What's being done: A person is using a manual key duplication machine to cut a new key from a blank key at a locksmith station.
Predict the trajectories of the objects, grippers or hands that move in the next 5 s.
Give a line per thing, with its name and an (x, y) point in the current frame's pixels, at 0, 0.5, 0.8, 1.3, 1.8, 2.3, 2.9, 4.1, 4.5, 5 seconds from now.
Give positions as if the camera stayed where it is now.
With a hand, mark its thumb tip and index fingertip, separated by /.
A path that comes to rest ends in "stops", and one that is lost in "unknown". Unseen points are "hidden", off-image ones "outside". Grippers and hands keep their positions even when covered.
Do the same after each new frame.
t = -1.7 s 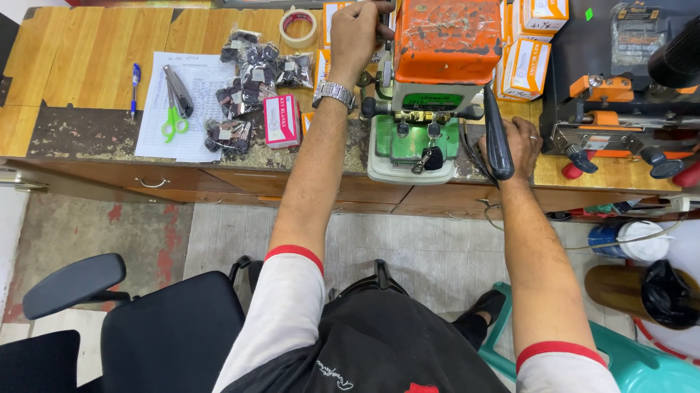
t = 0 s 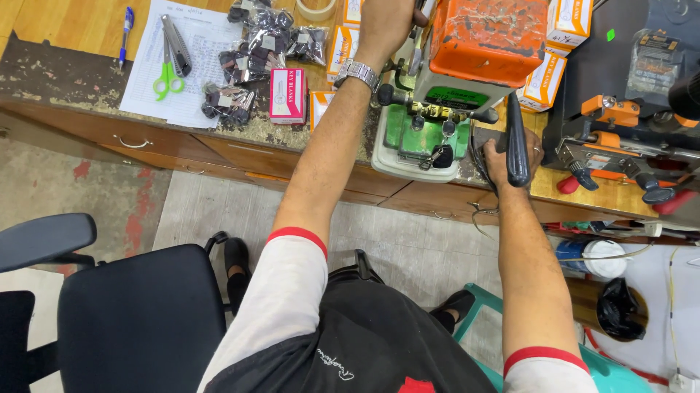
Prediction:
left hand: outside/(395, 1) outside/(330, 24) outside/(319, 29) unknown
right hand: (493, 140)/(520, 127) (492, 142)/(508, 129) stops

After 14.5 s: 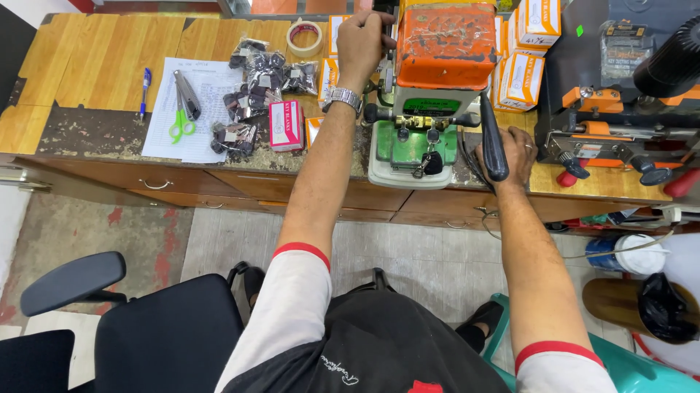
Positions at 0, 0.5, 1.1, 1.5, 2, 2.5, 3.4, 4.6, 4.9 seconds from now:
right hand: (480, 146)/(493, 133) (478, 147)/(494, 131) (483, 145)/(492, 134) (483, 145)/(494, 138) (484, 143)/(505, 130) (484, 143)/(507, 130) (484, 141)/(507, 130) (483, 143)/(499, 134) (484, 145)/(497, 129)

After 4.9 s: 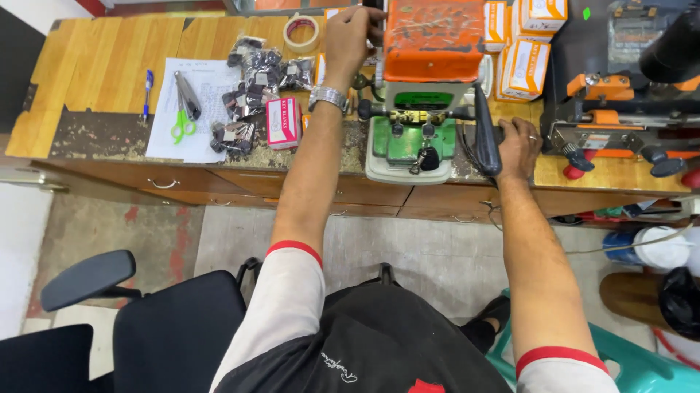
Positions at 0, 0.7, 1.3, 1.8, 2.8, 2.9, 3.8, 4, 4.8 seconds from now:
left hand: (367, 18)/(386, 20) (367, 18)/(377, 29) (360, 21)/(383, 24) (360, 20)/(382, 22) (359, 18)/(381, 20) (361, 17)/(380, 19) (365, 6)/(384, 17) (365, 7)/(384, 17) (353, 15)/(373, 25)

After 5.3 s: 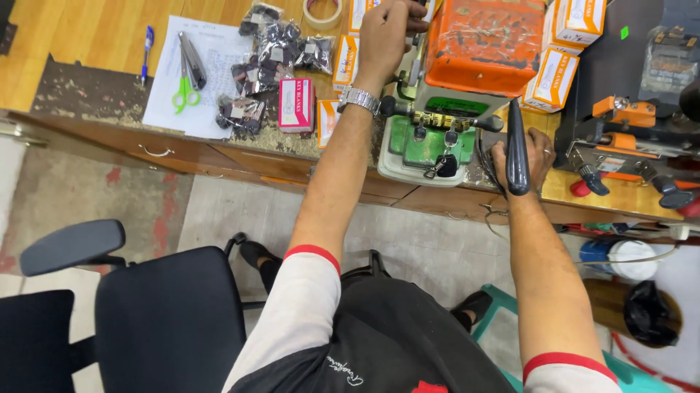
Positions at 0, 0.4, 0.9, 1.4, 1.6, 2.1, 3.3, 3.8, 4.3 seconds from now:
left hand: (407, 7)/(426, 18) (400, 11)/(423, 17) (401, 9)/(425, 17) (402, 5)/(422, 12) (404, 3)/(421, 10) (407, 3)/(427, 8) (404, 0)/(428, 5) stops

